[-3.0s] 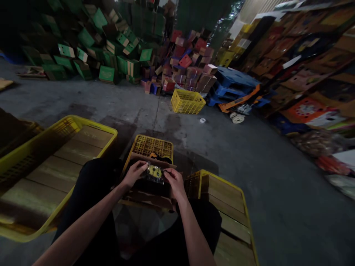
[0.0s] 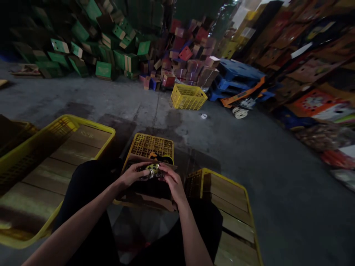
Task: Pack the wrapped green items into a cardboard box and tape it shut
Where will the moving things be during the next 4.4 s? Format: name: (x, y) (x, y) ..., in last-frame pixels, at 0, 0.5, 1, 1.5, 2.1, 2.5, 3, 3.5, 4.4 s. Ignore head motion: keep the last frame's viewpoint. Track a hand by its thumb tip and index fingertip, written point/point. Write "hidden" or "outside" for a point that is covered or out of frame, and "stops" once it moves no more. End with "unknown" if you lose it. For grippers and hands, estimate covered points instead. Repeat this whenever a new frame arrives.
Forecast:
left hand: (149, 171)/(152, 163) (144, 164)/(153, 170) (149, 169)/(149, 170) (149, 172)/(151, 161) (149, 171)/(151, 166) (149, 171)/(151, 164) (148, 166)/(150, 165) (151, 175)/(152, 167) (150, 171)/(149, 170)
right hand: (164, 174)/(159, 168) (164, 173)/(165, 173) (164, 171)/(165, 172) (167, 170)/(167, 170) (159, 178)/(159, 168) (161, 176)/(162, 167) (165, 173)/(163, 170) (165, 172)/(163, 169) (169, 170)/(168, 168)

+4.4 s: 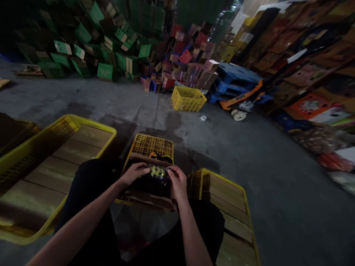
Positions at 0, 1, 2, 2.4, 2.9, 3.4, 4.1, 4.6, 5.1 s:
left hand: (151, 169)/(150, 169) (152, 173)/(152, 162) (151, 171)/(153, 164) (152, 172)/(154, 170) (152, 169)/(153, 171) (152, 170)/(153, 170) (152, 171)/(154, 171) (151, 167)/(151, 172) (152, 168)/(153, 168)
right hand: (169, 169)/(169, 167) (168, 169)/(167, 170) (166, 172)/(166, 170) (166, 170)/(167, 168) (165, 171)/(164, 172) (165, 170)/(165, 171) (165, 170)/(165, 168) (164, 171)/(162, 164) (163, 171)/(162, 169)

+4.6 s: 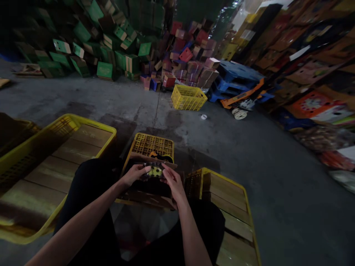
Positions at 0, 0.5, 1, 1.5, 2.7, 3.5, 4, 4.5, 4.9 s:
left hand: (151, 167)/(151, 171) (151, 168)/(153, 167) (152, 176)/(154, 164) (153, 172)/(156, 168) (149, 166)/(148, 168) (151, 170)/(153, 168) (149, 165)/(147, 170) (148, 163)/(149, 165) (151, 172)/(152, 159)
right hand: (164, 170)/(162, 164) (163, 170)/(161, 168) (164, 169)/(162, 167) (163, 170)/(162, 172) (167, 168)/(167, 168) stops

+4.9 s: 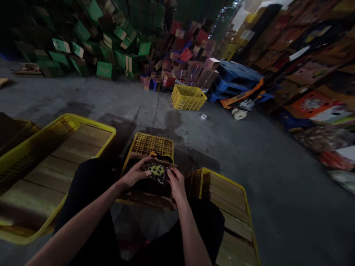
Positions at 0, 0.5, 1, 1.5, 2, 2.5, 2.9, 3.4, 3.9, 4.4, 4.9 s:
left hand: (151, 172)/(152, 159) (148, 165)/(150, 161) (151, 168)/(153, 172) (152, 170)/(155, 166) (152, 171)/(153, 165) (152, 172)/(152, 166) (152, 172)/(152, 166) (149, 165)/(148, 161) (148, 165)/(148, 160) (152, 174)/(155, 165) (152, 172)/(156, 169)
right hand: (167, 169)/(168, 169) (164, 172)/(163, 165) (166, 170)/(167, 170) (166, 169)/(166, 169) (164, 171)/(165, 171) (163, 172)/(162, 169) (161, 173)/(160, 171) (164, 171)/(163, 166) (162, 174)/(162, 165) (164, 171)/(162, 175) (164, 170)/(164, 176)

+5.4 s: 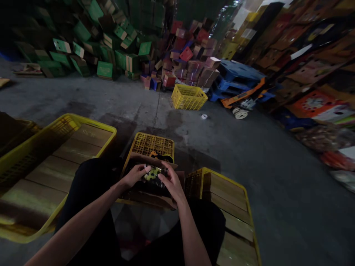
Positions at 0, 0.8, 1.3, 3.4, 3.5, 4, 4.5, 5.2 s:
green item in clear plastic wrap: (153, 175) (156, 172) (158, 171) (165, 174) (166, 175) (173, 177) hidden hidden
left hand: (151, 167)/(152, 171) (151, 169)/(152, 166) (154, 176)/(156, 169) unknown
right hand: (160, 174)/(161, 163) (163, 171)/(161, 169) (163, 171)/(163, 173) (169, 174)/(169, 168) (170, 174)/(170, 168) (182, 170)/(176, 171) (165, 183)/(161, 180) (165, 168)/(164, 168)

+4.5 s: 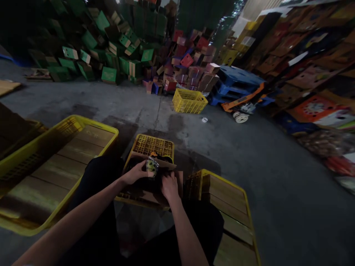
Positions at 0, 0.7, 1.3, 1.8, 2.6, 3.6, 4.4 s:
green item in clear plastic wrap: (151, 167) (157, 170) (157, 170) (155, 172) (154, 169) (159, 171) (158, 171)
left hand: (153, 174)/(155, 163) (155, 175)/(158, 162) (150, 164)/(150, 168) (150, 164)/(149, 168) (153, 170)/(155, 164) (153, 171)/(156, 164) (152, 168)/(154, 167)
right hand: (164, 182)/(160, 180) (164, 167)/(163, 167) (166, 166)/(165, 166) (163, 170)/(161, 168) (163, 169)/(161, 164) (168, 166)/(167, 165) (166, 167)/(165, 169)

